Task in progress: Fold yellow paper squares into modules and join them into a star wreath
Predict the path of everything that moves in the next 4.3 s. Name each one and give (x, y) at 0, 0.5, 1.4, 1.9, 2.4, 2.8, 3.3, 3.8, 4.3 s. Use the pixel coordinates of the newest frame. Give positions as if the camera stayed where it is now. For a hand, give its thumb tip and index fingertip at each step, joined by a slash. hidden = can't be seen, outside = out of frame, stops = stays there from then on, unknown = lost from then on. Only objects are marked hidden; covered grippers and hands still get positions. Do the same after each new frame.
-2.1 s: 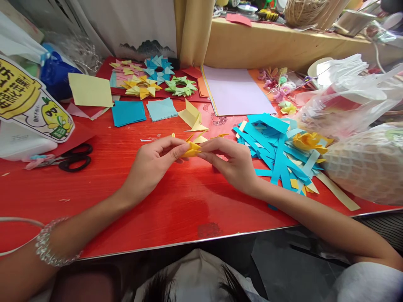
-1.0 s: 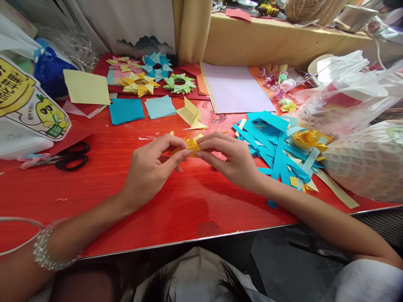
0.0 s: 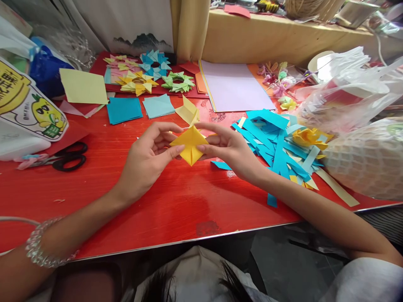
golden yellow folded paper module: (191, 144) (192, 150) (193, 153) (189, 150) (187, 158) (188, 158) (187, 160) (189, 154) (187, 162)
left hand: (186, 147)/(184, 134) (183, 147)/(187, 144) (182, 148)/(188, 150) (188, 150)/(184, 139) (186, 147)/(183, 150) (185, 142)/(186, 152) (175, 135)/(178, 147) (185, 150)/(194, 149) (186, 151)/(184, 144)
right hand: (200, 148)/(190, 129) (203, 146)/(196, 143) (195, 152)/(192, 144) (191, 156)/(189, 151) (186, 166)/(188, 168) (187, 167)/(190, 170) (186, 169)/(190, 171) (192, 155)/(195, 157) (190, 156)/(192, 164)

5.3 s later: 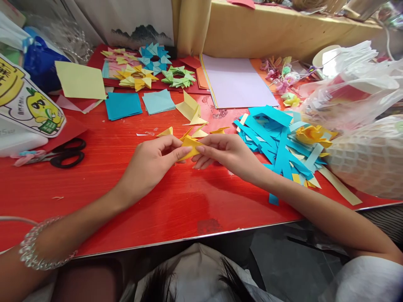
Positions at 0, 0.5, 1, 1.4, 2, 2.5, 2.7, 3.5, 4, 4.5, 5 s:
golden yellow folded paper module: (190, 148) (192, 144) (192, 139) (195, 138) (193, 138) (193, 145) (193, 146) (191, 148) (189, 153) (188, 150) (187, 150)
left hand: (192, 148)/(187, 155) (189, 147)/(182, 160) (185, 142)/(187, 130) (184, 143)/(191, 127) (180, 144)/(192, 141) (193, 144)/(192, 155) (192, 145)/(191, 155) (193, 147)/(190, 157) (196, 159)/(191, 165) (195, 155)/(189, 158) (194, 150)/(188, 155)
right hand: (195, 149)/(193, 156) (195, 147)/(199, 156) (200, 141)/(198, 145) (207, 135)/(203, 131) (204, 140)/(199, 138) (201, 147)/(198, 144) (198, 148)/(193, 136) (197, 146)/(196, 156) (193, 153)/(197, 160) (195, 148)/(195, 156) (193, 150)/(194, 159)

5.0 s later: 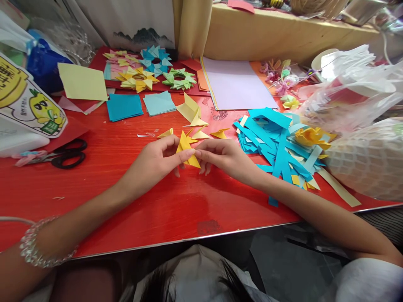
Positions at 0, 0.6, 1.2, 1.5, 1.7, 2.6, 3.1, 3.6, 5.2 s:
golden yellow folded paper module: (188, 151) (188, 158) (189, 154) (192, 154) (192, 152) (187, 154) (189, 146) (187, 161) (160, 128)
pale yellow creased paper square: (188, 108) (188, 108) (188, 108) (188, 108) (188, 108) (188, 108) (188, 108) (188, 108) (187, 72)
left hand: (195, 151)/(189, 156) (193, 150)/(184, 163) (189, 145)/(186, 141) (195, 162)/(205, 141) (193, 157)/(199, 143) (187, 146)/(183, 159) (184, 138)/(176, 157) (192, 151)/(185, 163) (150, 109)/(153, 110)
right hand: (193, 151)/(194, 160) (190, 166)/(195, 174) (192, 158)/(193, 163) (197, 152)/(192, 155) (196, 151)/(189, 153) (188, 162)/(192, 171) (190, 155)/(196, 164) (187, 167)/(192, 176) (204, 67)/(203, 78)

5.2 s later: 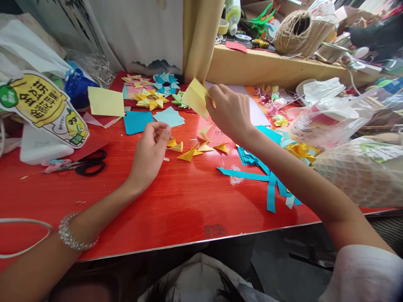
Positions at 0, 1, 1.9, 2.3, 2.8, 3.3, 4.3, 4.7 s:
pale yellow creased paper square: (197, 98) (207, 160) (212, 166) (214, 168) (214, 170) (208, 167) stops
left hand: (170, 128)/(170, 127) (192, 157)/(197, 154) (192, 174)/(211, 171) (196, 174)/(209, 168) (208, 166)/(200, 165) (203, 160)/(197, 165) (202, 162)/(195, 172) (199, 159)/(197, 166)
right hand: (212, 96)/(211, 104) (211, 149)/(203, 152) (212, 152)/(203, 156) (211, 155)/(203, 157) (208, 157)/(204, 161) (202, 167)/(200, 166) (203, 164)/(201, 167) (212, 155)/(208, 165)

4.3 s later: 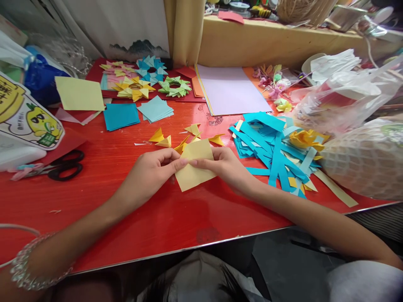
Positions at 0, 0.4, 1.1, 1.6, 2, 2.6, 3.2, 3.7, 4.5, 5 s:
pale yellow creased paper square: (195, 164) (194, 165) (192, 168) (188, 172) (188, 174) (189, 176) (191, 182) (184, 140) (195, 150) (193, 156)
left hand: (189, 159)/(182, 171) (184, 156)/(182, 164) (184, 155)/(183, 162) (185, 158)/(183, 168) (188, 160)/(183, 169) (188, 161)/(185, 170) (191, 163)/(186, 170) (168, 139)/(167, 143) (186, 155)/(183, 161) (185, 152)/(184, 159)
right hand: (189, 162)/(189, 165) (199, 151)/(196, 162) (202, 151)/(188, 144) (194, 157)/(191, 160) (192, 159)/(186, 159) (192, 162)/(191, 166) (186, 168)/(191, 174) (205, 131)/(196, 139) (202, 146)/(192, 146) (202, 149)/(189, 139)

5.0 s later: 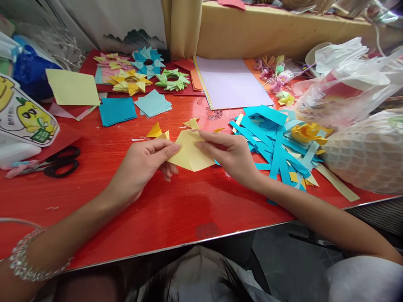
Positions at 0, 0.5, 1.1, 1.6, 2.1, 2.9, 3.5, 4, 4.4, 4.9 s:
pale yellow creased paper square: (191, 151) (190, 159) (190, 166) (191, 168) (192, 176) (189, 143) (191, 148) (188, 149) (188, 151) (190, 156)
left hand: (182, 147)/(182, 154) (181, 148)/(184, 154) (184, 152)/(187, 158) (184, 154)/(184, 160) (188, 156)/(184, 163) (187, 153)/(184, 155) (184, 149)/(181, 156) (181, 147)/(178, 153) (180, 147)/(179, 135) (177, 145)/(183, 141)
right hand: (200, 143)/(187, 133) (198, 145)/(188, 142) (194, 147)/(190, 152) (189, 160)/(188, 161) (186, 165)/(193, 171) (189, 152)/(189, 156) (187, 158)/(187, 159) (187, 153)/(194, 160) (197, 142)/(190, 150) (200, 140)/(194, 141)

